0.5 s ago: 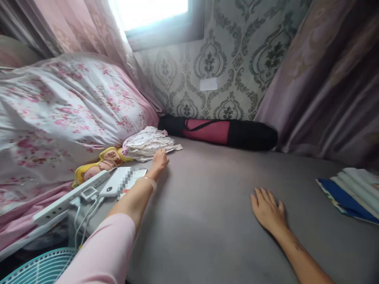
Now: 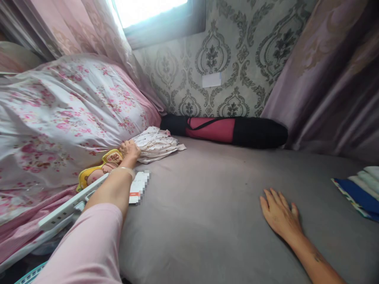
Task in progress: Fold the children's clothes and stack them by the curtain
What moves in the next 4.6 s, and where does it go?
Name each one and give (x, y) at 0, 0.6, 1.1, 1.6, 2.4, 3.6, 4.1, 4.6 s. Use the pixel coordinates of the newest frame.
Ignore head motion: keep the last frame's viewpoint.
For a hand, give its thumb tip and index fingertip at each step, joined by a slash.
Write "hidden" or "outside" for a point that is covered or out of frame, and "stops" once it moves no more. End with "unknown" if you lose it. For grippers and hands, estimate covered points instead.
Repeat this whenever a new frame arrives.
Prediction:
white baby shirt with cartoon print: (154, 144) (154, 144) (196, 152) (235, 183) (272, 233) (265, 225) (274, 222) (252, 172)
left hand: (136, 147)/(133, 144) (152, 131)/(150, 134) (192, 110)/(188, 117) (237, 155)/(226, 154) (312, 254)/(282, 202) (221, 218)/(232, 211) (237, 215)/(235, 207) (239, 142)/(235, 143)
right hand: (263, 199)/(264, 191) (263, 199)/(265, 191) (262, 194)/(256, 187) (272, 190)/(261, 184) (322, 264)/(313, 240) (304, 235)/(299, 235) (311, 226)/(304, 225) (329, 153)/(317, 152)

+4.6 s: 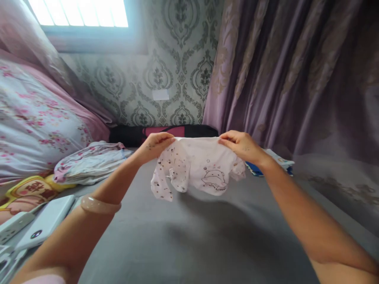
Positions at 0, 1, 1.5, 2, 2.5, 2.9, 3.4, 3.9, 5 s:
white baby shirt with cartoon print: (197, 163) (196, 170) (189, 168) (193, 160) (196, 157) (198, 149) (203, 152) (204, 169) (193, 202)
right hand: (219, 140)/(217, 141) (205, 136)/(205, 139) (207, 146)/(207, 149) (208, 145)/(208, 147) (207, 132)/(207, 135) (212, 125)/(212, 128) (215, 125)/(214, 125) (239, 147)/(234, 145) (202, 171)/(203, 172)

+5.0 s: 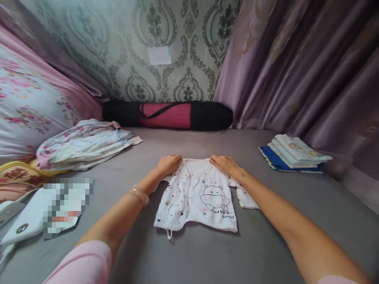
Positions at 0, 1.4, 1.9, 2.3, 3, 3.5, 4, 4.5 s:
white baby shirt with cartoon print: (197, 194) (197, 171) stops
left hand: (182, 160)/(181, 162) (219, 159)/(218, 154) (221, 160)/(218, 153) (223, 161)/(220, 153) (223, 165)/(220, 154) (226, 164)/(219, 154) (225, 161)/(219, 153) (145, 164)/(142, 164)
right hand: (211, 161)/(211, 162) (220, 145)/(222, 154) (236, 163)/(243, 162) (249, 158)/(251, 159) (226, 156)/(224, 151) (235, 164)/(240, 158) (255, 170)/(257, 164) (239, 157)/(239, 150)

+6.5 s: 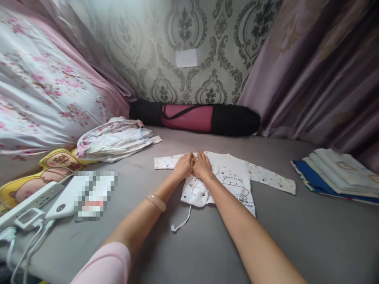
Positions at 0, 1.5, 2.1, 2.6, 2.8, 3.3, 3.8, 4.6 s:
left hand: (191, 159)/(192, 154) (208, 194)/(203, 188) (205, 182)/(205, 186) (222, 189)/(224, 193) (229, 195)/(230, 197) (187, 177)/(188, 179) (195, 186)/(191, 191) (189, 192)/(186, 194)
right hand: (191, 161)/(191, 153) (211, 200)/(213, 194) (224, 183)/(222, 183) (225, 180)/(220, 178) (224, 183)/(219, 179) (217, 191)/(217, 195) (209, 164)/(210, 165) (212, 159)/(211, 158)

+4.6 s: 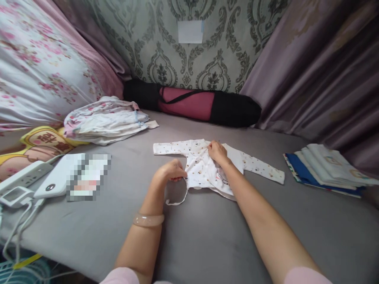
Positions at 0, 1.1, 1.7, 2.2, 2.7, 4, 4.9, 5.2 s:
left hand: (185, 177)/(183, 179) (207, 154)/(211, 154) (207, 156)/(210, 154) (207, 157)/(214, 156) (206, 157)/(208, 150) (191, 181)/(190, 177) unknown
right hand: (209, 147)/(209, 147) (217, 155)/(214, 156) (217, 155)/(214, 157) (215, 156)/(212, 155) (218, 155)/(217, 152) (241, 197)/(239, 192) (247, 202)/(240, 196) (221, 191)/(216, 183)

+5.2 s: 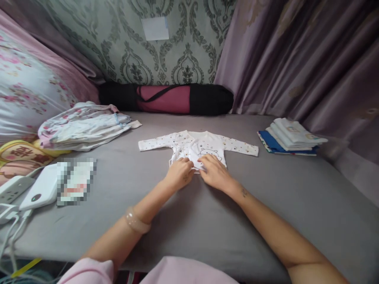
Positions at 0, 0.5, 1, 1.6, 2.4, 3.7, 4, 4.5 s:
left hand: (193, 171)/(192, 170) (199, 168)/(199, 169) (196, 177)/(195, 179) (178, 167)/(173, 173) (177, 165)/(172, 166) (176, 136)/(172, 140) (183, 140)/(179, 142) (179, 151)/(174, 155)
right hand: (204, 169)/(200, 164) (202, 157)/(201, 164) (195, 165)/(191, 157) (176, 153)/(178, 144) (177, 152)/(178, 144) (198, 128)/(192, 131) (200, 138)/(197, 142) (177, 171)/(176, 172)

